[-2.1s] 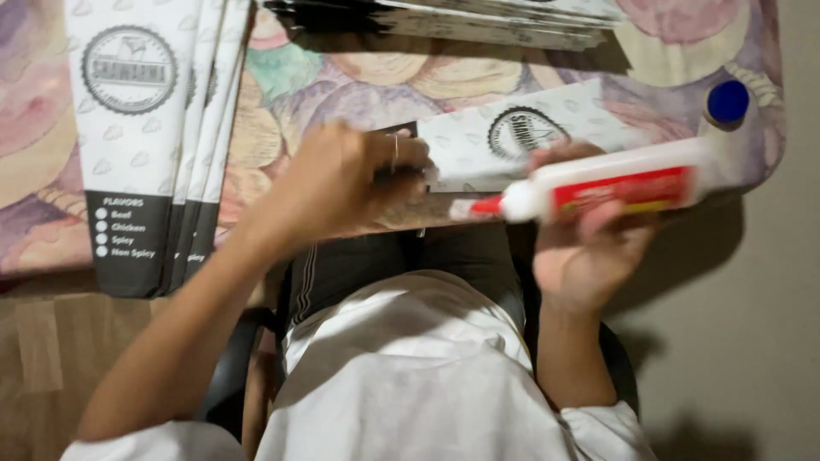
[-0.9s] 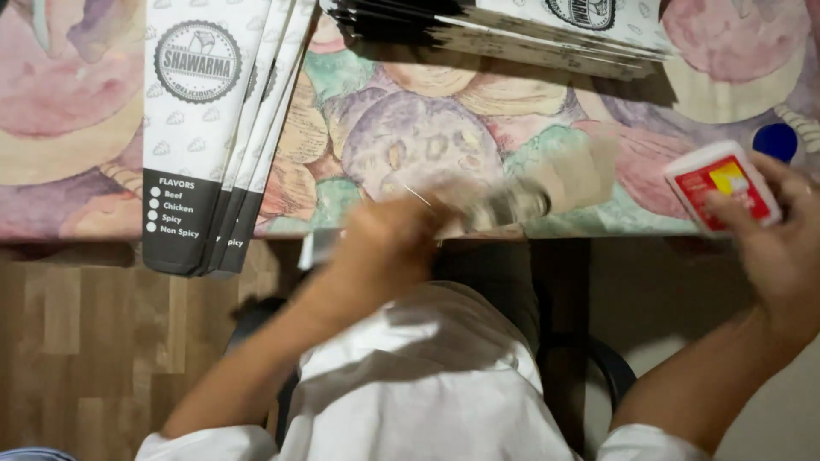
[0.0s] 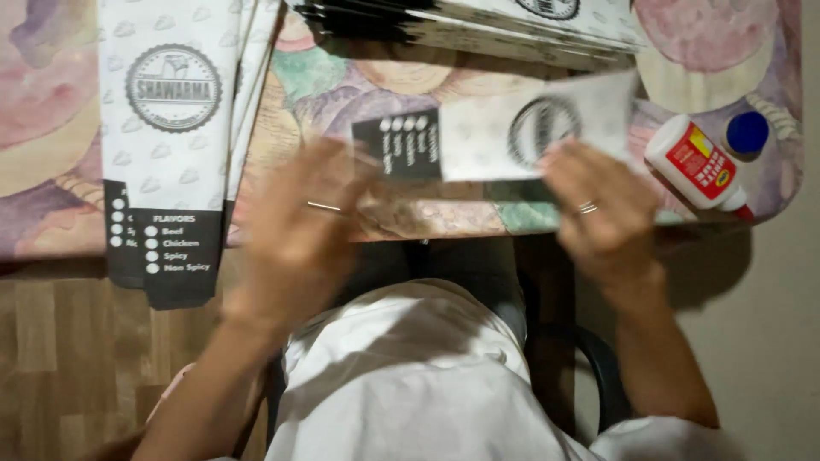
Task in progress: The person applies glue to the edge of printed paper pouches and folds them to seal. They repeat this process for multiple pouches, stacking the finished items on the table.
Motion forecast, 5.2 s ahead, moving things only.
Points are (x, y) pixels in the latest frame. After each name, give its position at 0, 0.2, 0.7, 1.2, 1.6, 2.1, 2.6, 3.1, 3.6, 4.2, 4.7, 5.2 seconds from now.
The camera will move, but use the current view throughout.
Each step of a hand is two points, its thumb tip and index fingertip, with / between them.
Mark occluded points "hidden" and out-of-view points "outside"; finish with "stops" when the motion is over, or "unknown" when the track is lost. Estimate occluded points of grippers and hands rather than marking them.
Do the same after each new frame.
white glue bottle with red label: (698, 164) (698, 164) (702, 165) (727, 184) (680, 199) (716, 203) (548, 184) (527, 159) (602, 248) (685, 157) (700, 162) (700, 162)
printed shawarma paper pouch: (493, 134) (492, 145) (493, 146) (494, 143) (501, 150) (506, 146) (500, 137) (507, 123) (489, 148) (471, 220) (186, 137) (189, 138)
printed shawarma paper pouch: (512, 10) (512, 10) (512, 10) (512, 10) (512, 10) (512, 10) (512, 10) (512, 10) (512, 10) (512, 10) (486, 19) (482, 141)
left hand: (338, 200)/(362, 172) (429, 206)/(443, 184) (417, 187)/(445, 171) (426, 167)/(424, 159) (414, 135)/(421, 134) (417, 128)/(408, 137) (424, 112)/(405, 123) (421, 138)/(418, 133) (420, 228)/(452, 168) (443, 224)/(437, 243) (163, 144)/(124, 112) (423, 191)/(431, 176)
right hand: (589, 175)/(546, 164) (548, 187)/(547, 179) (685, 179)/(736, 132) (693, 198)/(727, 185) (636, 203)/(691, 190) (697, 207)/(750, 202) (527, 202)/(609, 183) (531, 183)/(556, 145) (599, 255)/(620, 194) (681, 121)/(724, 84) (571, 45)/(545, 52) (559, 187)/(552, 186)

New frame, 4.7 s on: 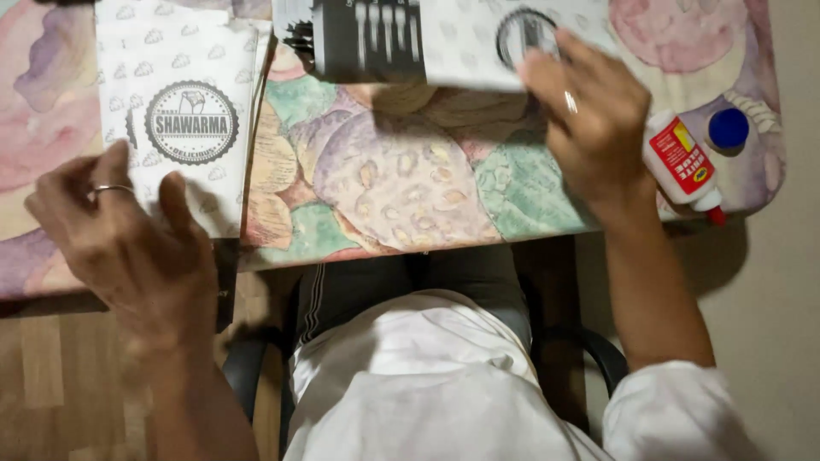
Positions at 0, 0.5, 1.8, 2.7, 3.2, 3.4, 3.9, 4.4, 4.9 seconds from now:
white glue bottle with red label: (682, 161) (682, 161) (660, 191) (444, 185) (475, 239) (534, 245) (671, 177) stops
printed shawarma paper pouch: (468, 41) (471, 154) (487, 152) (481, 139) (471, 151) (469, 155) (454, 195) (192, 166) (189, 178)
printed shawarma paper pouch: hidden (481, 24) (481, 24) (481, 24) (481, 24) (481, 24) (481, 24) (468, 8) (458, 160)
left hand: (170, 175)/(130, 147) (420, 203)/(427, 189) (408, 143)/(400, 157) (397, 134)/(396, 134) (420, 202)/(427, 179) (427, 235)/(407, 220) (428, 244)/(429, 231) (139, 213)/(103, 200) (410, 210)/(418, 181)
right hand: (550, 57)/(526, 66) (550, 192)/(544, 191) (659, 193)/(709, 193) (448, 194)/(492, 177) (482, 243)/(469, 186) (545, 246)/(536, 186) (652, 168)/(685, 143) (524, 54)/(528, 2) (514, 201)/(512, 180)

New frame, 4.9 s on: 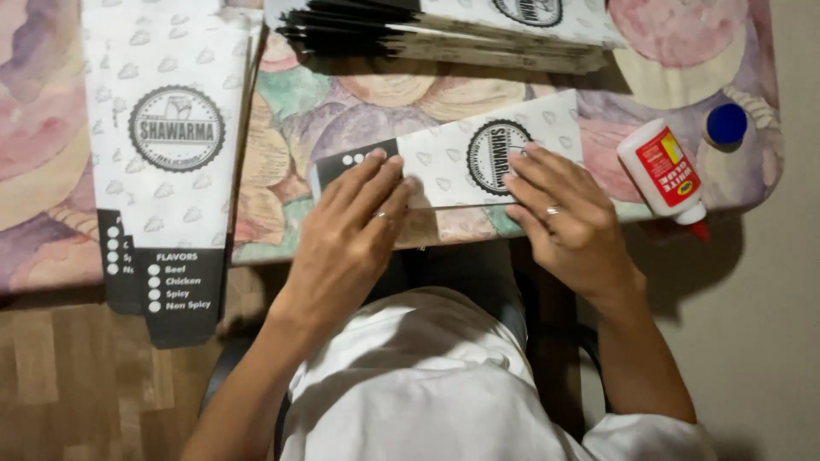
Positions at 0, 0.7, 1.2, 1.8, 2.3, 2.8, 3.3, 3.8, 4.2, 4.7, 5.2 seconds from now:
white glue bottle with red label: (664, 173) (762, 193) (638, 201) (575, 200) (399, 199) (490, 248) (687, 199) (675, 182) (675, 182) (665, 174) (638, 194)
printed shawarma paper pouch: (451, 160) (456, 156) (474, 158) (467, 161) (470, 147) (452, 163) (456, 167) (321, 169) (178, 169) stops
printed shawarma paper pouch: (474, 13) (474, 13) (474, 13) (474, 13) (474, 13) (474, 13) (474, 13) (482, 14) (457, 116) (455, 154) (481, 152)
left hand: (404, 210)/(411, 181) (395, 204)/(415, 182) (399, 155)/(393, 163) (396, 150)/(379, 165) (396, 142)/(377, 151) (421, 243)/(427, 196) (458, 258)/(435, 181) (243, 189)/(201, 146) (168, 180)/(142, 165) (413, 199)/(418, 173) (395, 149)/(398, 156)
right hand: (509, 201)/(507, 180) (795, 201)/outside (644, 202)/(686, 198) (577, 203)/(615, 196) (403, 213)/(435, 185) (503, 254)/(507, 216) (693, 177)/(722, 205) (539, 62)/(545, 7) (547, 138)/(508, 126) (643, 191)/(693, 134) (646, 206)/(699, 191)

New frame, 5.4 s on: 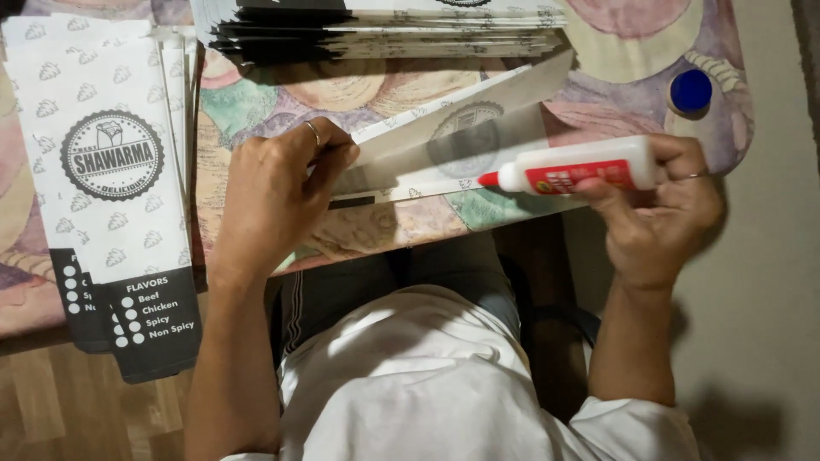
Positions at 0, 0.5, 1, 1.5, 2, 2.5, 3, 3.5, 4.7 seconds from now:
white glue bottle with red label: (577, 169) (626, 168) (407, 185) (439, 201) (535, 236) (629, 145) (638, 150) stops
printed shawarma paper pouch: (425, 147) (421, 147) (417, 132) (399, 154) (412, 155) (411, 176) (99, 158) (114, 176) (114, 176)
printed shawarma paper pouch: (407, 6) (407, 6) (407, 6) (407, 6) (407, 6) (407, 6) outside (400, 157) (407, 152)
left hand: (350, 148)/(345, 162) (346, 144)/(336, 158) (334, 132)/(296, 163) (360, 176)/(351, 170) (349, 258)/(351, 191) (415, 235)/(420, 186) (58, 195)/outside (330, 206)/(334, 188) (366, 206)/(376, 198)
right hand: (580, 172)/(630, 155) (638, 165)/(694, 155) (423, 190)/(459, 162) (483, 199)/(484, 141) (560, 229)/(571, 206) (615, 134)/(649, 103) (469, 20)/outside (479, 182)/(448, 179) (512, 176)/(507, 172)

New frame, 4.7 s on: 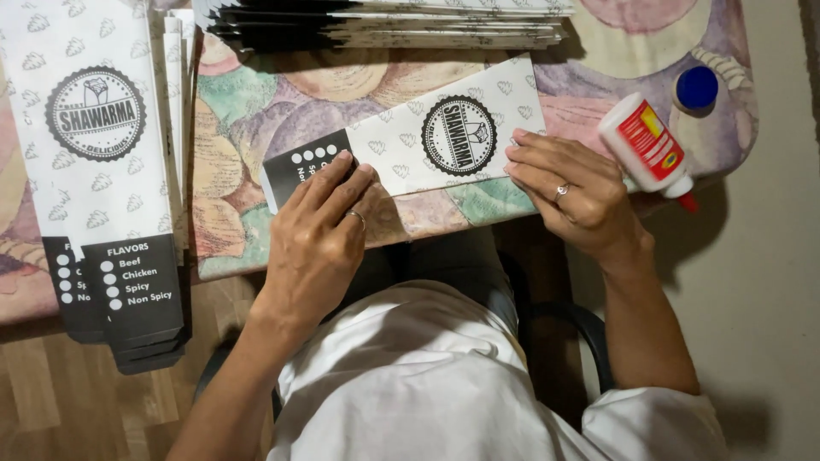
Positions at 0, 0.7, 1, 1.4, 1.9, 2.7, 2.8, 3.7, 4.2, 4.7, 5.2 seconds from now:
white glue bottle with red label: (647, 146) (647, 146) (647, 146) (647, 146) (647, 146) (647, 146) (647, 146) (630, 177) (635, 155) (502, 172) (363, 187)
printed shawarma paper pouch: (407, 145) (404, 146) (404, 146) (402, 148) (409, 151) (409, 150) (407, 148) (415, 144) (419, 139) (419, 133) (419, 121)
left hand: (364, 199)/(375, 191) (375, 200)/(402, 189) (383, 198)/(381, 216) (364, 217)/(365, 233) (436, 158)/(417, 100) (378, 210)/(381, 182) (379, 203)/(380, 182) (369, 158)/(365, 167) (350, 122)/(344, 141) (356, 125)/(336, 135) (343, 129)/(330, 138)
right hand: (514, 171)/(508, 167) (494, 173)/(483, 172) (485, 178)/(474, 182) (442, 186)/(431, 98) (458, 179)/(446, 91) (486, 195)/(488, 176) (530, 174)/(536, 168) (607, 188)/(672, 187) (624, 159)/(679, 136) (491, 183)/(537, 179) (356, 208)/(385, 182)

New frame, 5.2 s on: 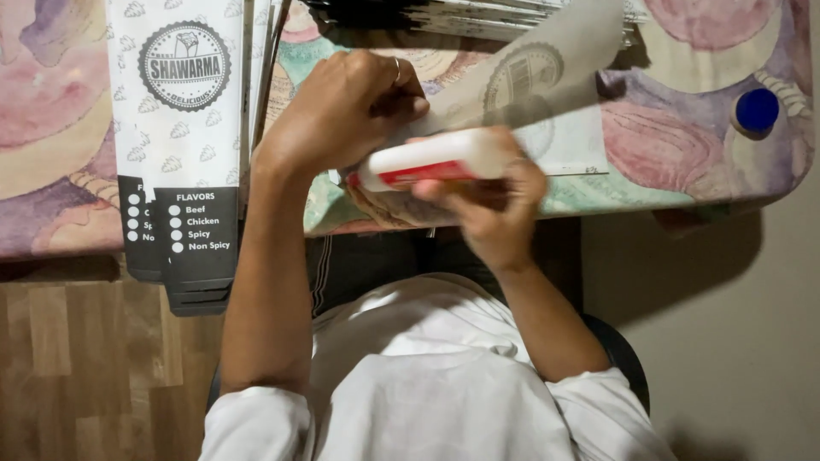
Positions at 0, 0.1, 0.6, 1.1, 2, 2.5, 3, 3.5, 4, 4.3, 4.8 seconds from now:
white glue bottle with red label: (433, 161) (500, 157) (580, 217) (686, 125) stops
printed shawarma paper pouch: (484, 109) (472, 116) (470, 133) (464, 166) (190, 126) stops
printed shawarma paper pouch: outside outside outside outside (475, 135) (488, 134) (489, 135) (487, 136) (483, 141) stops
left hand: (413, 108)/(399, 115) (423, 120)/(408, 123) (417, 211)/(446, 157) (446, 219)/(450, 207) (402, 196)/(417, 164) (432, 182)/(441, 172) (425, 184)/(444, 174) (434, 191)/(452, 171) (392, 218)/(420, 207) (396, 196)/(422, 184) (423, 171)/(403, 116)
right hand: (420, 183)/(450, 162) (503, 177)/(524, 149) (585, 221)/(581, 171) (668, 117)/(707, 89) (538, 177)/(510, 169) (667, 154)/(723, 93) (569, 182)/(569, 176) (571, 177)/(568, 177) (526, 182)/(532, 94) (535, 186)/(544, 90) (545, 185)/(565, 78)

